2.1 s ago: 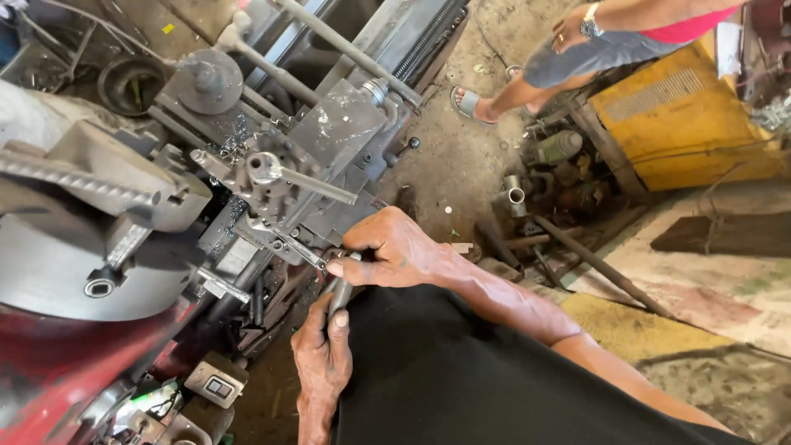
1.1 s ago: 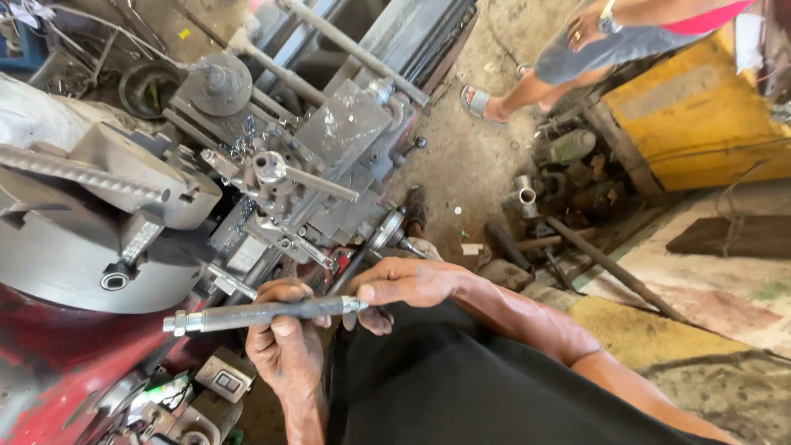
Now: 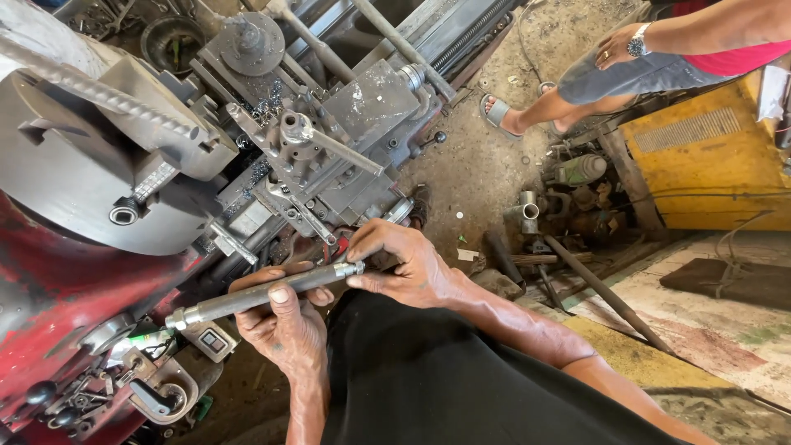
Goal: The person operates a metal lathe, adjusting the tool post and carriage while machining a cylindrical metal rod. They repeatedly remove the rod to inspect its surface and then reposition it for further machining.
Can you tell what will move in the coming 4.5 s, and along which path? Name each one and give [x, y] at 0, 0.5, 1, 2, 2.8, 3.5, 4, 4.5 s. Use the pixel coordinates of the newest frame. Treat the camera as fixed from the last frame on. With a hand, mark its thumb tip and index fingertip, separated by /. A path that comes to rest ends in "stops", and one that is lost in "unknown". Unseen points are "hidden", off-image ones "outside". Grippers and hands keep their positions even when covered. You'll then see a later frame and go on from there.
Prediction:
steel rod with threaded ends: [265, 294] [248, 296] [235, 285] [227, 265] [238, 268] [249, 280] [345, 262] [412, 249]
small steel hex nut: [357, 266] [343, 263] hidden hidden [332, 238] hidden hidden hidden
left hand: [281, 290]/[277, 276] [260, 292]/[264, 281] [241, 285]/[251, 273] [224, 256]/[234, 250] [237, 264]/[246, 254] [264, 275]/[265, 263] [340, 279]/[329, 245] unknown
right hand: [351, 285]/[347, 253] [341, 285]/[337, 255] [330, 279]/[328, 258] [323, 248]/[316, 219] [329, 248]/[326, 235] [346, 269]/[348, 260] [410, 247]/[415, 286] [476, 250]/[446, 249]

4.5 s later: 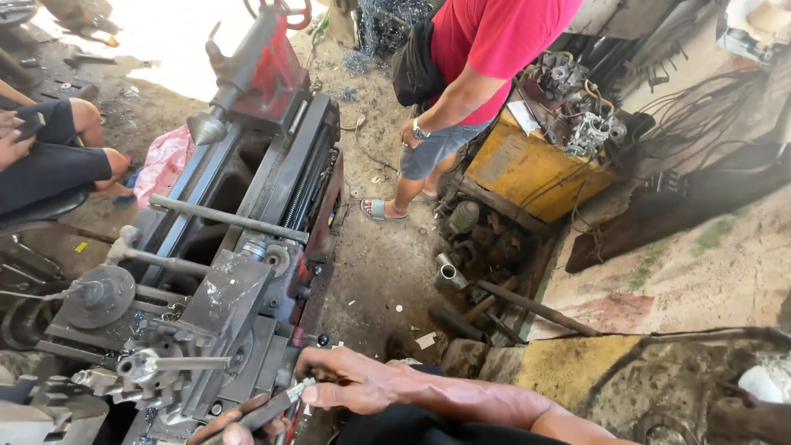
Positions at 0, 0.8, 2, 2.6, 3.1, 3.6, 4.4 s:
steel rod with threaded ends: [257, 417] [370, 317] [231, 412] outside outside outside outside
right hand: [306, 385]/[303, 390] [408, 290]/[423, 318] [347, 294]/[359, 301] [314, 304]/[328, 312] [313, 299]/[329, 302] [300, 317]/[319, 317] [286, 343]/[284, 350]

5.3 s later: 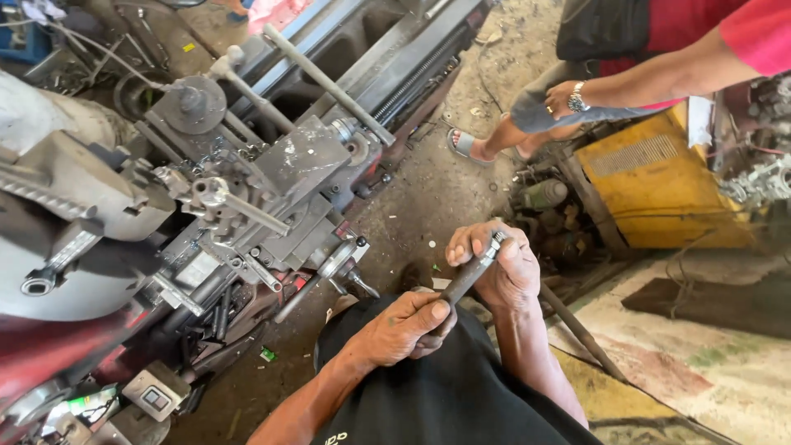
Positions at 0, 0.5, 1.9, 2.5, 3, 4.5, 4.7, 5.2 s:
steel rod with threaded ends: [460, 284] [455, 277] [462, 268] [454, 258] [436, 266] [499, 259] [501, 247] [475, 176]
left hand: [447, 305]/[437, 334] [444, 301]/[429, 322] [453, 316]/[440, 344] [449, 291]/[432, 300] [435, 276]/[413, 293] [432, 273]/[447, 299] [435, 266]/[440, 309] [396, 155]/[416, 166]
right hand: [508, 246]/[476, 254] [494, 239]/[463, 246] [521, 173]/[512, 207] [506, 180]/[494, 209] [501, 205]/[480, 240] [620, 207]/[582, 246] [616, 186]/[579, 228] [578, 182]/[517, 165]

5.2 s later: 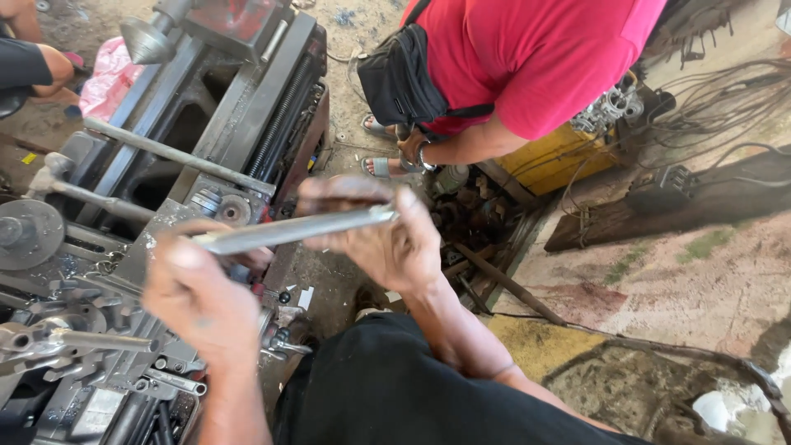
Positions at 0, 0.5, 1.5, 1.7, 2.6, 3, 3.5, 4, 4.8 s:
steel rod with threaded ends: [297, 230] [392, 277] [356, 288] [361, 290] [353, 292] [339, 283] [337, 303] [331, 298] [326, 272]
small steel hex nut: hidden [383, 260] [345, 286] [351, 290] [338, 293] [324, 286] [327, 295] [280, 283] hidden
left hand: [183, 250]/[240, 239] [403, 273]/[409, 281] [375, 285]/[359, 272] [379, 290]/[362, 278] [374, 297]/[357, 278] [365, 296]/[345, 270] [358, 296]/[341, 279] [308, 279]/[307, 263] [246, 235]/[263, 227]
right hand: [400, 197]/[336, 203] [376, 298]/[338, 337] [377, 276]/[343, 267] [394, 294]/[347, 277] [310, 327]/[299, 314] [260, 335]/[254, 332] [341, 318]/[327, 292] [327, 308]/[327, 286] [326, 287]/[330, 267]

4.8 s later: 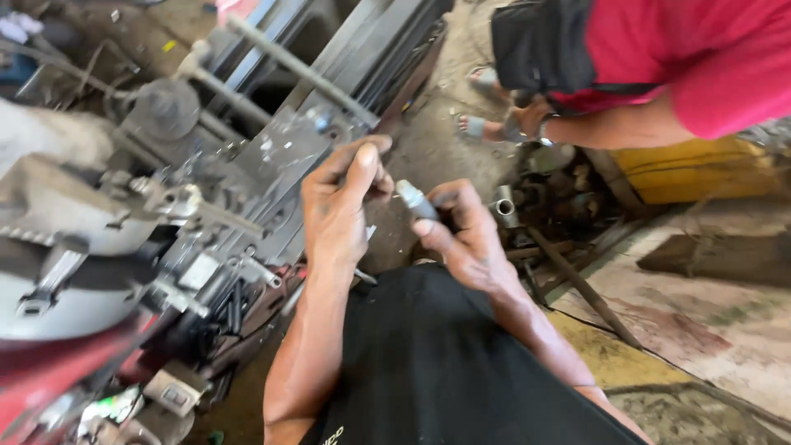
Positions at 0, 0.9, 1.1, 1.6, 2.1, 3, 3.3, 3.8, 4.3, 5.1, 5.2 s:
steel rod with threaded ends: [429, 213] [429, 205] [428, 207] [432, 213] [431, 211] [419, 228] [421, 239] [417, 234] [420, 251] [431, 275] [423, 286]
small steel hex nut: hidden [389, 172] [387, 176] [389, 183] [386, 185] [385, 192] [385, 197] [380, 198] [398, 218] [423, 247] [424, 250]
left hand: [373, 153]/[386, 150] [391, 178]/[388, 170] [388, 181]/[388, 175] [388, 188]/[384, 182] [384, 190]/[383, 185] [382, 198]/[382, 195] [383, 204]/[381, 184] [392, 215]/[384, 191] [401, 223]/[414, 213] [424, 253]/[439, 242] [423, 254]/[438, 242]
right hand: [425, 227]/[433, 210] [418, 215]/[435, 201] [415, 219]/[435, 200] [423, 220]/[439, 204] [425, 219]/[439, 205] [416, 224]/[410, 227] [419, 224]/[400, 245] [417, 223]/[398, 234] [421, 248]/[397, 230] [446, 271]/[402, 271] [433, 280]/[396, 279]

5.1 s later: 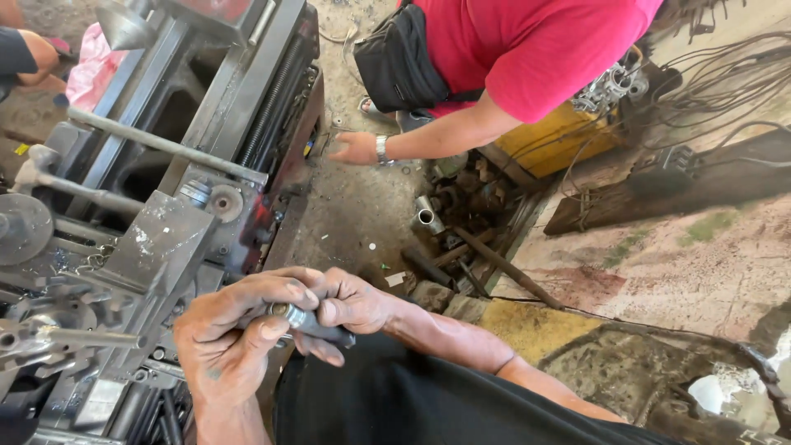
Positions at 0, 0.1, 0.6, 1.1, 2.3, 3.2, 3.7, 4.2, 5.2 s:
steel rod with threaded ends: [316, 326] [317, 338] [314, 291] [303, 289] [301, 294] [298, 287] [295, 289] [304, 290] [301, 290]
small steel hex nut: [278, 310] [278, 313] [265, 302] [287, 235] [301, 236] [296, 232] [289, 233] [306, 232] [295, 235]
left hand: [276, 317]/[298, 298] [274, 319]/[296, 299] [275, 324]/[283, 306] [240, 308]/[265, 247] [299, 322]/[315, 319] [294, 320]/[316, 315] [288, 322]/[313, 316] [297, 322]/[324, 318] [314, 314]/[323, 326]
right hand: [326, 319]/[290, 331] [322, 330]/[291, 339] [313, 313]/[307, 305] [306, 266]/[280, 270] [313, 225]/[272, 246] [323, 221]/[290, 217] [307, 231]/[268, 237] [313, 232]/[284, 247] [303, 229]/[293, 249]

